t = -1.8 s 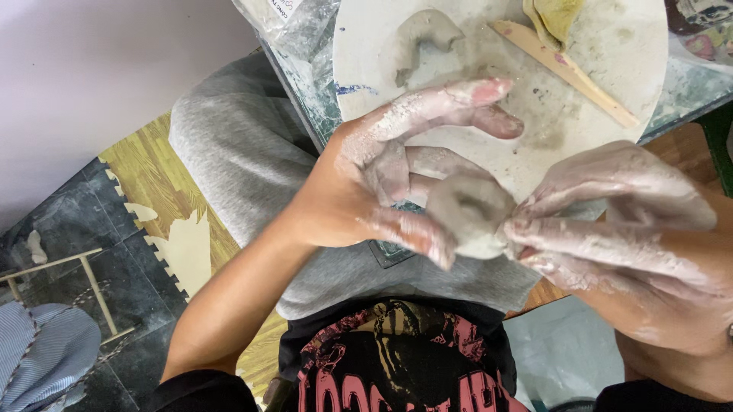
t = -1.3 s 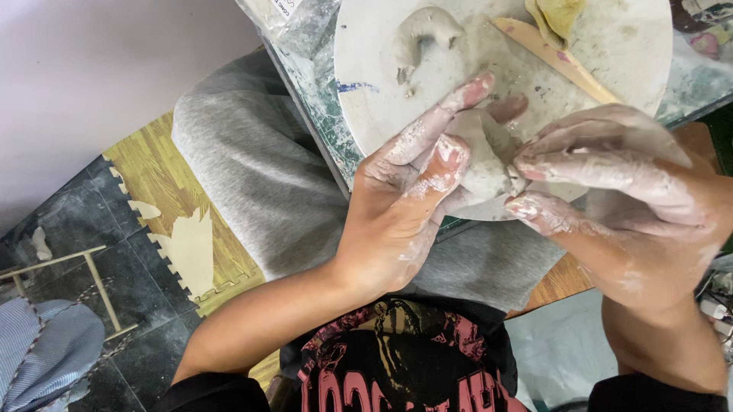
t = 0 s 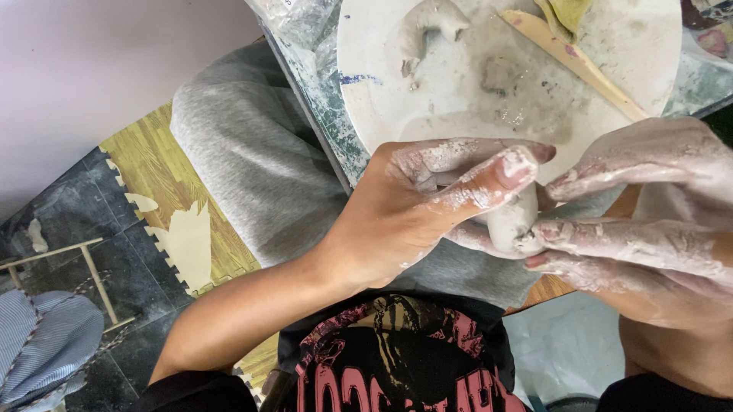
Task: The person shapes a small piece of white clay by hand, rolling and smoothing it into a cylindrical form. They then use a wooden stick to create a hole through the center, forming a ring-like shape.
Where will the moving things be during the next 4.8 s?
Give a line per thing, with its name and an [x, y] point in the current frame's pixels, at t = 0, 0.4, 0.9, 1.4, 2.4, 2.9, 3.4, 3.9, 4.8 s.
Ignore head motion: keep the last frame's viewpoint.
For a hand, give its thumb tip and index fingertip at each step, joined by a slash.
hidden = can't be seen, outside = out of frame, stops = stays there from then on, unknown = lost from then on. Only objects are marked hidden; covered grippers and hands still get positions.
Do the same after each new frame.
white clay ring: [512, 217] [515, 208] [509, 204] [512, 204] [515, 195] [501, 173] [518, 214] [520, 252] [524, 259]
left hand: [519, 174]/[537, 158] [528, 193]/[540, 153] [529, 195]/[528, 148] [524, 197]/[536, 139] [498, 182]/[522, 148] [496, 194]/[490, 133] [502, 213]/[536, 169] [518, 265]/[543, 207] [529, 278]/[550, 219]
right hand: [564, 279]/[563, 236] [590, 288]/[553, 230] [596, 263]/[566, 217] [568, 229]/[522, 227] [536, 239]/[581, 181] [523, 235]/[567, 196] [513, 306]/[541, 207] [525, 286]/[539, 131] [569, 314]/[621, 248]

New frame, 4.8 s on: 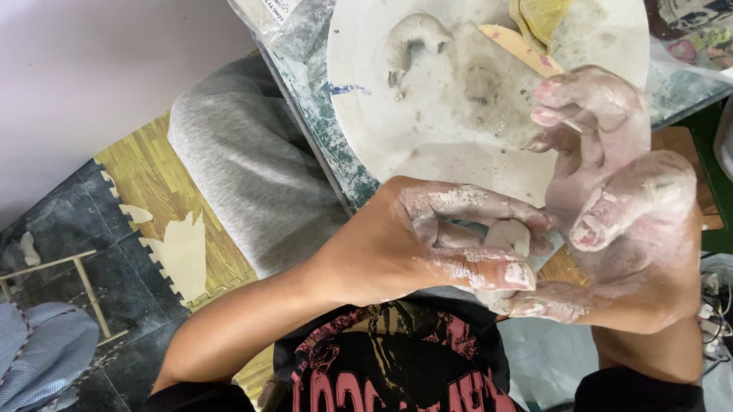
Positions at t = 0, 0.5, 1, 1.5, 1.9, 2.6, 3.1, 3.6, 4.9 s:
white clay ring: [504, 257] [495, 218] [474, 191] [472, 193] [467, 198] [394, 165] [398, 171] [402, 177] [409, 190]
left hand: [508, 275]/[529, 219] [488, 218]/[503, 179] [453, 193]/[465, 147] [470, 226]/[463, 166] [433, 204]/[447, 157] [370, 187]/[399, 135] [380, 188]/[402, 135] [381, 197]/[402, 141] [377, 212]/[419, 151]
right hand: [547, 310]/[591, 244] [540, 232]/[586, 181] [504, 226]/[528, 201] [513, 234]/[537, 168] [502, 218]/[516, 181] [519, 136]/[516, 100] [516, 108]/[500, 80] [495, 104]/[489, 61] [510, 104]/[512, 90]

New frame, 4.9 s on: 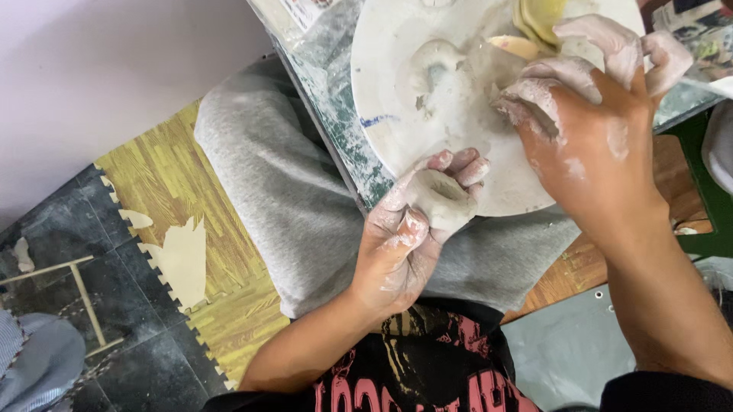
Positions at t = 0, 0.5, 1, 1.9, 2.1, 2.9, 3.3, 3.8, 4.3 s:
white clay ring: [441, 198] [445, 209] [452, 221] [473, 250] [474, 256] [479, 268] [478, 267] [468, 267] [446, 218]
left hand: [415, 219]/[447, 160] [441, 242]/[437, 165] [460, 263]/[455, 178] [462, 276]/[480, 221] [459, 274]/[482, 233] [459, 293]/[488, 233] [465, 302]/[492, 231] [454, 292]/[486, 228] [432, 245]/[459, 181]
right hand: [528, 116]/[531, 103] [508, 244]/[527, 227] [465, 260]/[478, 239] [499, 291]/[519, 269] [487, 304]/[508, 279] [490, 315]/[500, 264] [503, 307]/[502, 212] [521, 220]/[526, 178] [468, 279]/[497, 233]

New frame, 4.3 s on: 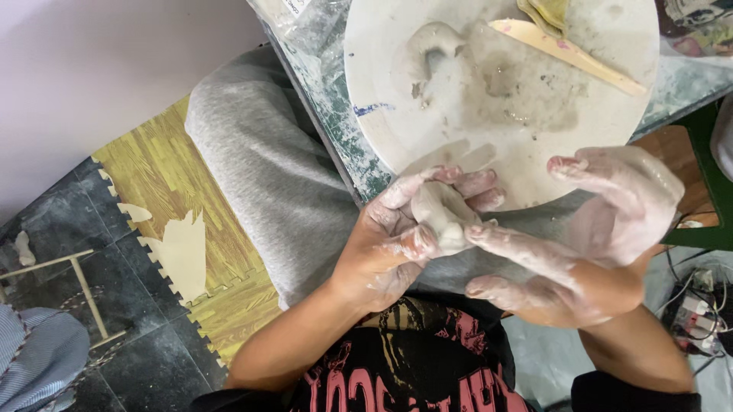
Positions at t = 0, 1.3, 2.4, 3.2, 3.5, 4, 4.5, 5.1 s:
white clay ring: [443, 215] [443, 223] [436, 216] [443, 201] [439, 188] [441, 187] [449, 178] [453, 180]
left hand: [427, 244]/[457, 176] [454, 272]/[446, 187] [452, 264]/[438, 181] [458, 250]/[446, 159] [454, 232]/[444, 146] [456, 229]/[442, 142] [448, 218]/[424, 141] [457, 226]/[443, 148]
right hand: [466, 278]/[496, 230] [460, 336]/[483, 262] [528, 100]/[536, 66] [509, 108]/[524, 71] [505, 110]/[514, 71] [506, 110]/[517, 76] [509, 126]/[517, 93] [523, 182]/[528, 166]

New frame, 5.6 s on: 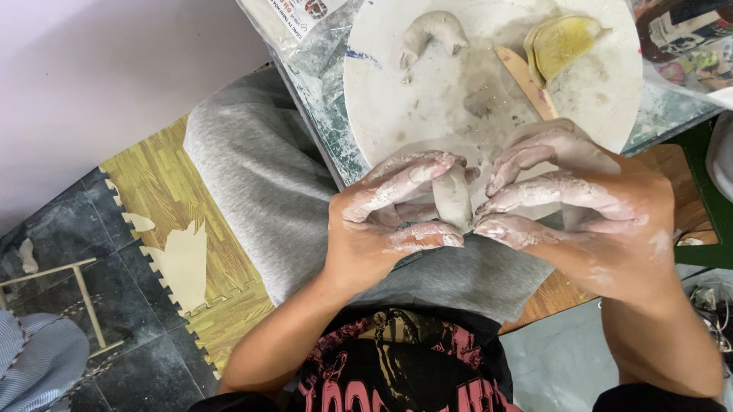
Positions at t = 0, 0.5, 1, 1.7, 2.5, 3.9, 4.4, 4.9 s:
white clay ring: [452, 198] [462, 229] [466, 256] [466, 254] [471, 270] [470, 277] [458, 243] [467, 260]
left hand: [453, 248]/[443, 172] [444, 266]/[458, 197] [441, 280]/[468, 215] [445, 297]/[463, 223] [438, 281]/[468, 227] [448, 304]/[470, 239] [452, 290]/[451, 206] [452, 303]/[458, 217]
right hand: [484, 240]/[494, 204] [485, 270]/[498, 237] [470, 294]/[499, 268] [487, 273]/[506, 211] [467, 306]/[455, 231] [497, 303]/[465, 261] [504, 277]/[482, 225] [457, 281]/[472, 235]

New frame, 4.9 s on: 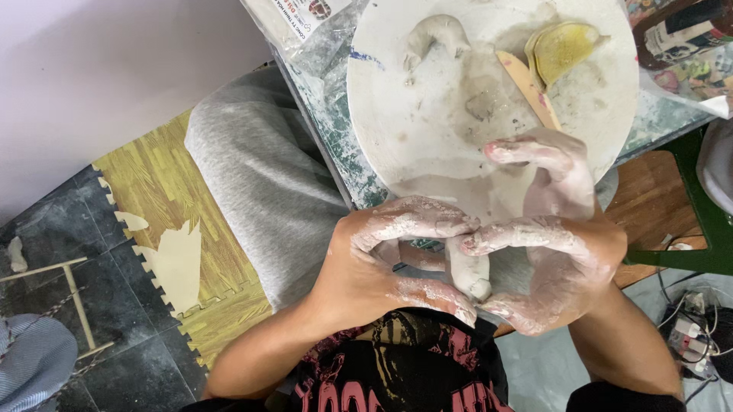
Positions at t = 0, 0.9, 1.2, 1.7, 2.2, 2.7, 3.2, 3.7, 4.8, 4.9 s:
white clay ring: [468, 265] [469, 274] [463, 270] [441, 234] [447, 250] [438, 238] [431, 226] [431, 225] [448, 253] [451, 257]
left hand: [453, 308]/[459, 223] [465, 325]/[461, 243] [464, 324]/[458, 221] [445, 286]/[437, 190] [452, 301]/[442, 209] [446, 288]/[430, 197] [440, 278]/[427, 187] [438, 277]/[425, 180] [444, 298]/[448, 226] [445, 301]/[450, 230]
right hand: [458, 286]/[474, 241] [487, 298]/[481, 253] [504, 243]/[491, 221] [491, 128]/[487, 95] [489, 120]/[491, 95] [501, 130]/[504, 89] [505, 130]/[509, 113] [504, 150]/[510, 136] [481, 298]/[480, 261] [478, 300]/[494, 261]

